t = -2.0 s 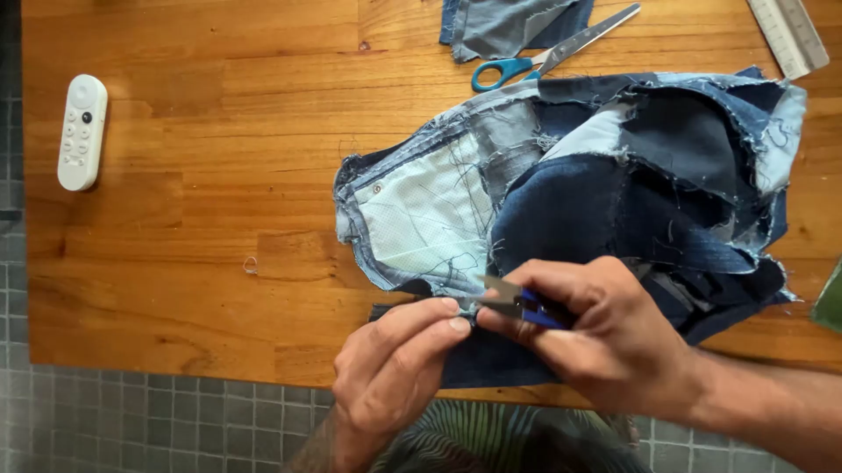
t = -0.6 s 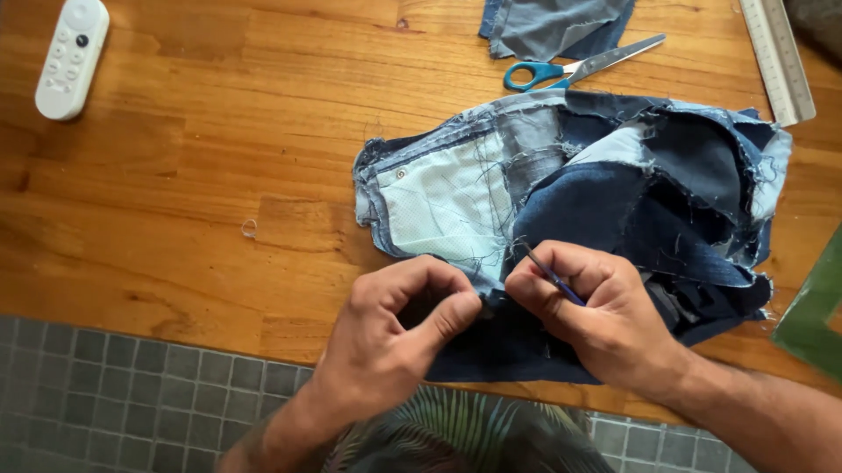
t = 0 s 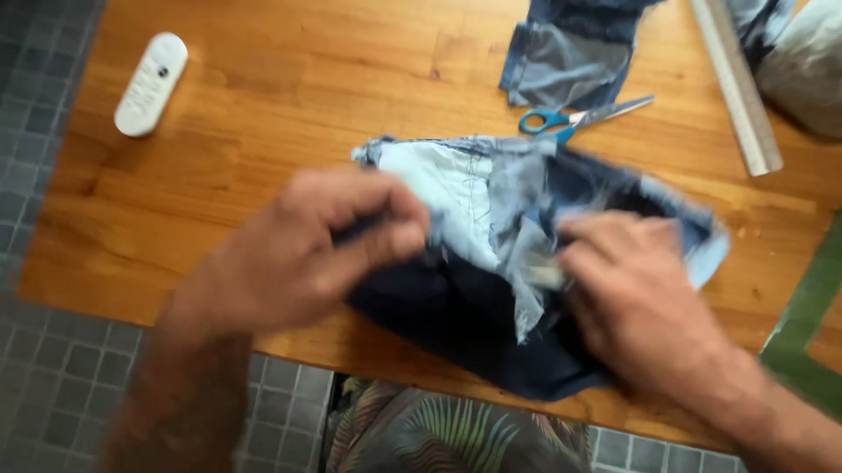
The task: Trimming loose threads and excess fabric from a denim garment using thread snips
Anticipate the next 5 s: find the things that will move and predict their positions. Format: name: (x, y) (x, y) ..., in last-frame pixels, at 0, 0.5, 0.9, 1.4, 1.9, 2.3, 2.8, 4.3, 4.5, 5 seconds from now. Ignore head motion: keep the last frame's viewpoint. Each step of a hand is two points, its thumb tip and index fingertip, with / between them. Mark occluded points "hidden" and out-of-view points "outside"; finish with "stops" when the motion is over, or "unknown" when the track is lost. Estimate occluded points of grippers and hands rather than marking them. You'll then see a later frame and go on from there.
patchwork denim garment: (526, 256) (488, 329) (552, 310) (494, 249) (469, 187) (459, 195) (459, 195) (457, 204) stops
blue thread snips: (550, 273) (513, 449) (687, 279) (634, 359) (618, 351) (632, 322) (624, 330) (598, 348) (590, 351) (581, 375)
left hand: (422, 237)/(422, 250) (637, 252)/(609, 260) (615, 471)/(521, 268) (418, 83)/outside (587, 413)/(573, 374) (530, 362)/(543, 343) (544, 383)/(564, 358) (522, 361)/(528, 341) (532, 367)/(525, 349) (512, 362)/(500, 349)
right hand: (564, 286)/(563, 270) (546, 438)/(510, 400) (635, 277)/(641, 291) (595, 371)/(569, 351) (612, 339)/(596, 406) (586, 320)/(597, 353) (596, 330)/(613, 402) (570, 360)/(577, 398) (553, 358)/(574, 391) (592, 385)/(541, 404)

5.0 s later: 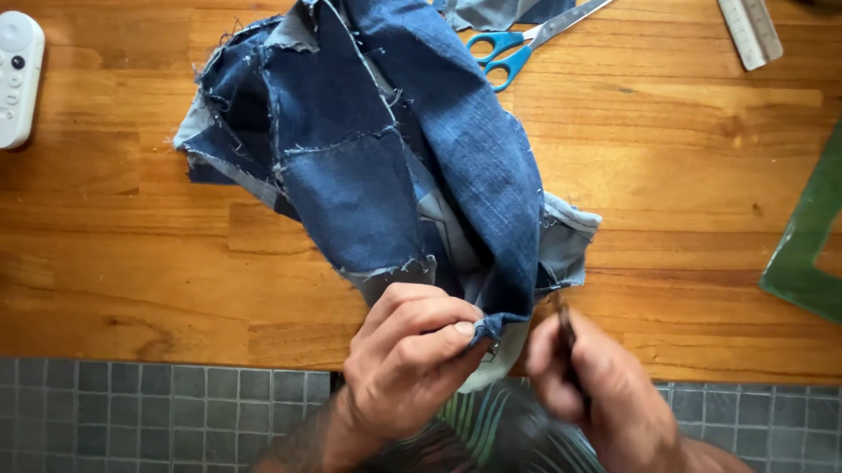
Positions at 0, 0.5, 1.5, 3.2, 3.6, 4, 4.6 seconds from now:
patchwork denim garment: (388, 164) (388, 166) (390, 164) (335, 179) (378, 171) (374, 174) (384, 165)
blue thread snips: (568, 335) (529, 373) (524, 365) (522, 297) (524, 329) (582, 325) (577, 336)
left hand: (486, 339)/(465, 333) (483, 349)/(477, 336) (463, 373)/(482, 338) (448, 386)/(470, 349) (486, 356)/(483, 337) (485, 359)/(481, 336) (485, 369)/(480, 366)
right hand: (581, 347)/(530, 370) (541, 376)/(558, 444) (535, 362)/(551, 422) (541, 320)/(532, 342) (534, 342)/(554, 381) (511, 339)/(525, 332) (534, 336)/(544, 346)

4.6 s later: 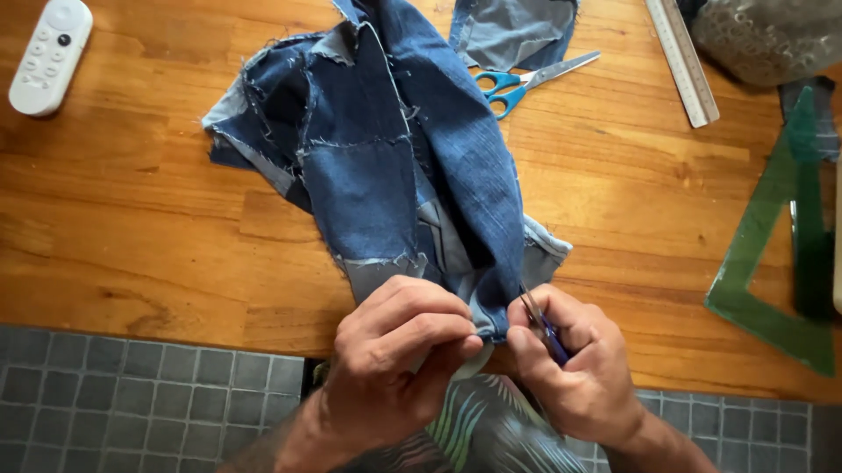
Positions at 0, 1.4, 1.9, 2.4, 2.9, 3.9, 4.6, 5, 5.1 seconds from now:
blue thread snips: (547, 331) (540, 293) (557, 328) (539, 306) (528, 289) (501, 316) (499, 314) stops
left hand: (474, 334)/(468, 337) (472, 342)/(471, 345) (464, 303)/(456, 333) (487, 340)/(475, 333) (459, 307)/(466, 316) (449, 289)/(452, 308) (458, 297)/(460, 311) stops
right hand: (511, 328)/(518, 341) (501, 292)/(508, 324) (490, 326)/(494, 299) (492, 314)/(493, 318) (491, 295)/(490, 312) (512, 320)/(527, 372) (517, 320)/(524, 372) (507, 321)/(504, 363) (507, 321)/(502, 362)

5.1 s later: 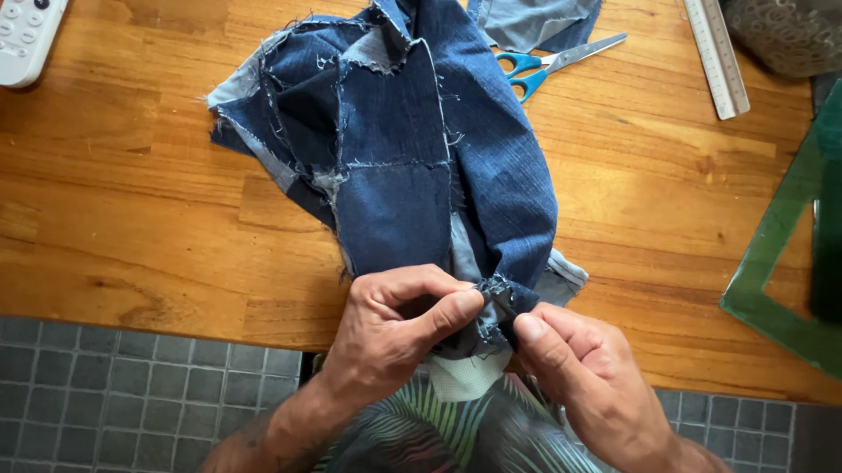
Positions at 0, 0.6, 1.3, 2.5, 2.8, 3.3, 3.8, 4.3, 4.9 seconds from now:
patchwork denim garment: (407, 169) (407, 168) (409, 167) (416, 178) (417, 176) (416, 177) (422, 176) (420, 171) (425, 169)
blue thread snips: (510, 318) (557, 293) (534, 281) (537, 292) (537, 294) (533, 299) (572, 271) (536, 299) (569, 305)
left hand: (476, 300)/(476, 313) (487, 306)/(482, 306) (468, 303)/(485, 312) (469, 284)/(485, 286) (473, 286)/(488, 289) (484, 302)/(494, 294) (484, 299)/(491, 299) (488, 298)/(491, 302) (479, 297)/(488, 318)
right hand: (526, 323)/(518, 365) (519, 293)/(522, 303) (496, 291)/(497, 298) (542, 321)/(546, 267) (550, 328)/(547, 272) (563, 344)/(547, 278) (584, 309)/(584, 261) (529, 299)/(507, 299) (550, 301)/(534, 299)

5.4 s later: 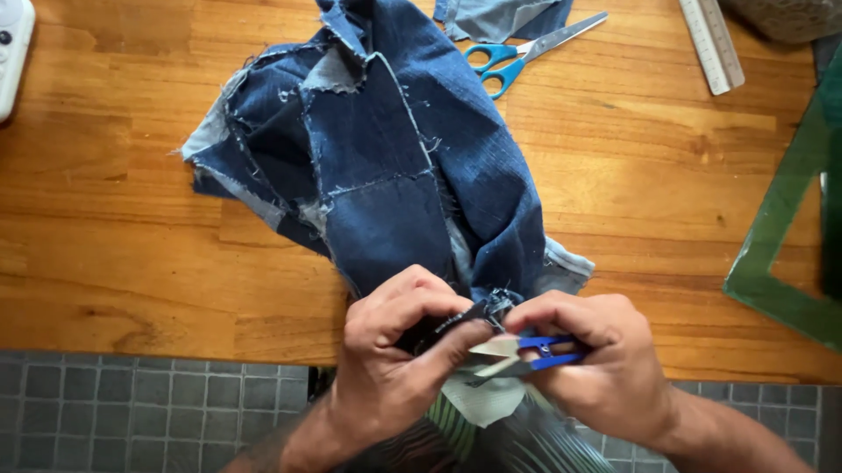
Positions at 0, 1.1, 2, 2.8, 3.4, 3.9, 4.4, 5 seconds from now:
blue thread snips: (529, 355) (532, 343) (520, 314) (518, 288) (501, 337) (515, 309) (511, 300) (535, 303)
left hand: (488, 330)/(474, 320) (478, 338)/(471, 332) (489, 332)/(470, 336) (472, 316)/(473, 320) (480, 342)/(468, 328) (474, 320)/(465, 342) (462, 329)/(462, 332) (423, 297)/(430, 305)
right hand: (502, 359)/(511, 339) (500, 345)/(502, 340) (497, 323)/(496, 325) (493, 303)/(493, 305) (496, 351)/(493, 330) (500, 326)/(500, 321) (487, 311)/(489, 312) (546, 330)/(524, 304)

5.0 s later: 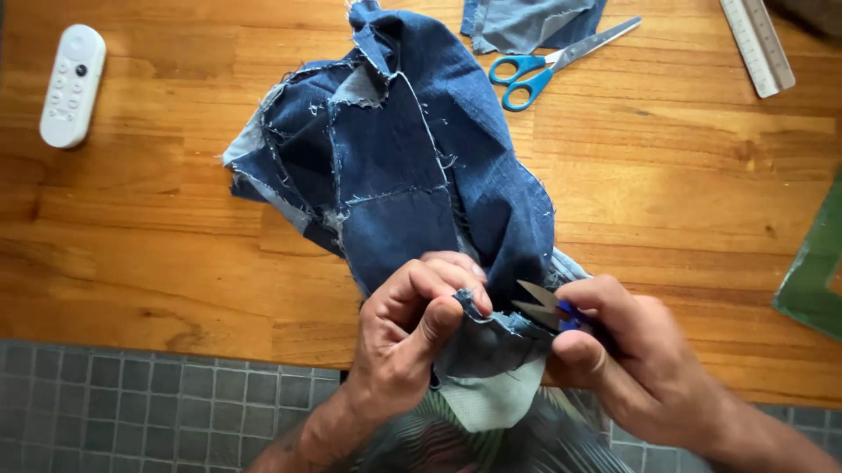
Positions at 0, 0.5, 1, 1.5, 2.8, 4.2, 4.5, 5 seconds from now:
blue thread snips: (563, 314) (533, 284) (530, 282) (523, 289) (536, 292) (596, 385) (593, 433) (565, 443)
left hand: (448, 308)/(456, 315) (453, 292)/(454, 299) (477, 293)/(469, 295) (483, 298)/(474, 295) (490, 310)/(487, 294) (464, 390)/(478, 365) (480, 414)/(489, 376) (493, 397)/(502, 378)
right hand: (574, 343)/(552, 314) (570, 284)/(513, 258) (536, 303)/(533, 250) (536, 303)/(525, 256) (518, 311)/(513, 301) (576, 353)/(551, 311) (590, 353)/(580, 345) (554, 391)/(532, 363)

